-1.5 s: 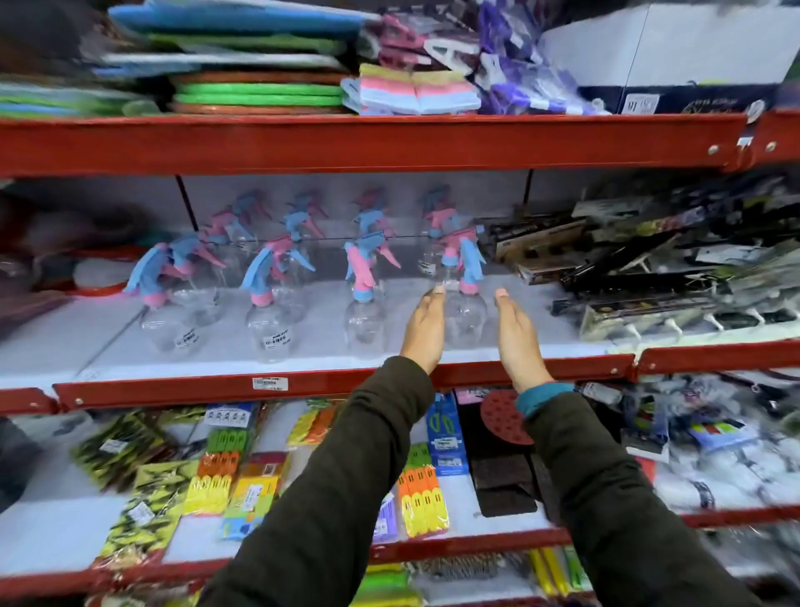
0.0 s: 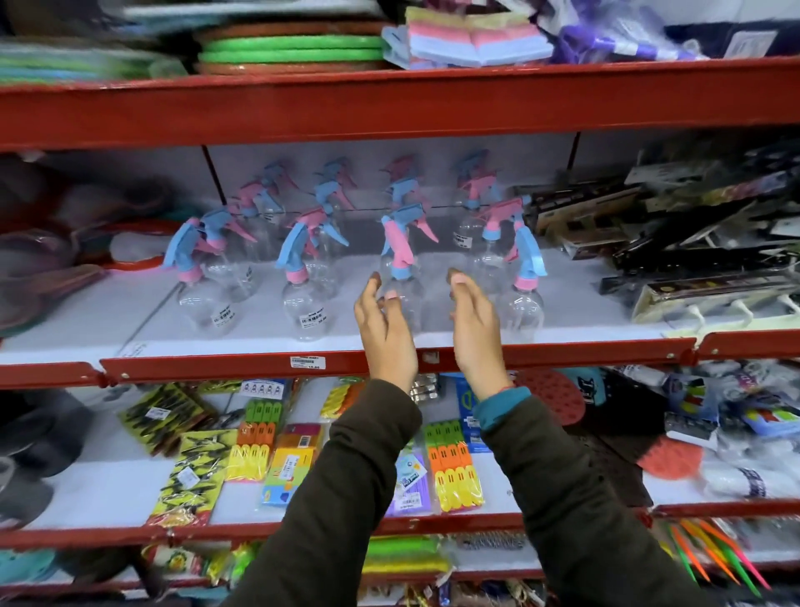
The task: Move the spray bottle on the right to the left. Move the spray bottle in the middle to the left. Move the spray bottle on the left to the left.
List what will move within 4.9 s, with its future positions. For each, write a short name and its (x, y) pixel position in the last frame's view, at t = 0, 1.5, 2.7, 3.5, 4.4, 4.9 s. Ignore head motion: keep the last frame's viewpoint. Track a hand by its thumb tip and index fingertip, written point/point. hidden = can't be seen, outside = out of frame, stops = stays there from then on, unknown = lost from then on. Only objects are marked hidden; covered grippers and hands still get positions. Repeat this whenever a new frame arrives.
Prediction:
clear spray bottle with blue head and pink collar: (201, 297) (201, 297) (201, 297) (181, 313) (173, 314) (173, 316)
left hand: (388, 295)/(378, 275) (262, 280)/(279, 277) (149, 286)/(170, 277) (137, 308)/(161, 298) (139, 306)/(175, 307) (112, 310)/(125, 291)
right hand: (453, 281)/(443, 269) (313, 275)/(314, 274) (208, 294)/(213, 287) (188, 304)/(206, 290) (182, 328)/(198, 310) (189, 331)/(199, 310)

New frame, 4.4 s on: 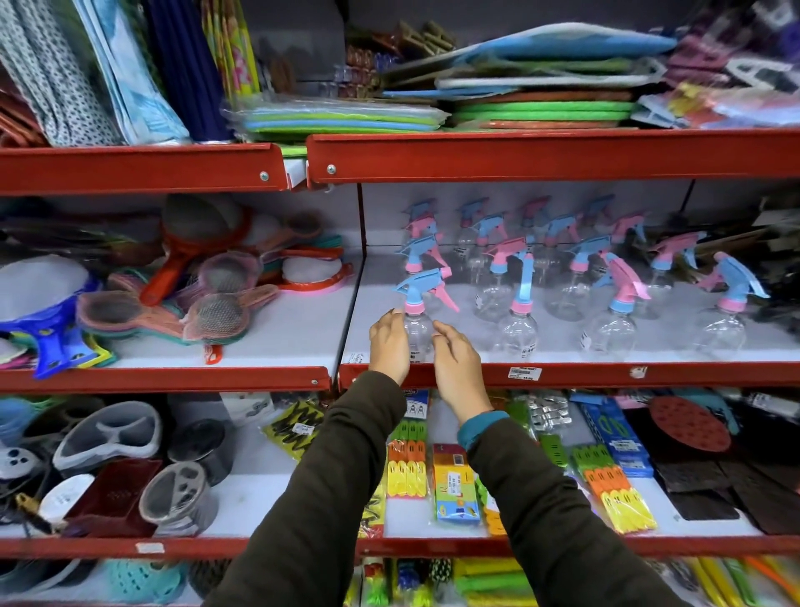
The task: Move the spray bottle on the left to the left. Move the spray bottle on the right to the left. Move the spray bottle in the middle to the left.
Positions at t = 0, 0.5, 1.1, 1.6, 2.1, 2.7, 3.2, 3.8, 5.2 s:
left hand: (399, 315)/(411, 319) (389, 317)/(382, 303) (514, 303)/(511, 310) (493, 289)/(503, 299) (489, 309)/(487, 313) (580, 333)/(572, 319) (637, 293)/(614, 303) (623, 304)/(599, 309) (735, 305)/(709, 307)
right hand: (438, 336)/(434, 322) (451, 338)/(444, 321) (542, 311)/(523, 310) (552, 325)/(535, 319) (545, 326)/(529, 315) (661, 332)/(643, 314) (654, 316)/(627, 311) (647, 317)/(624, 309) (768, 334)/(737, 320)

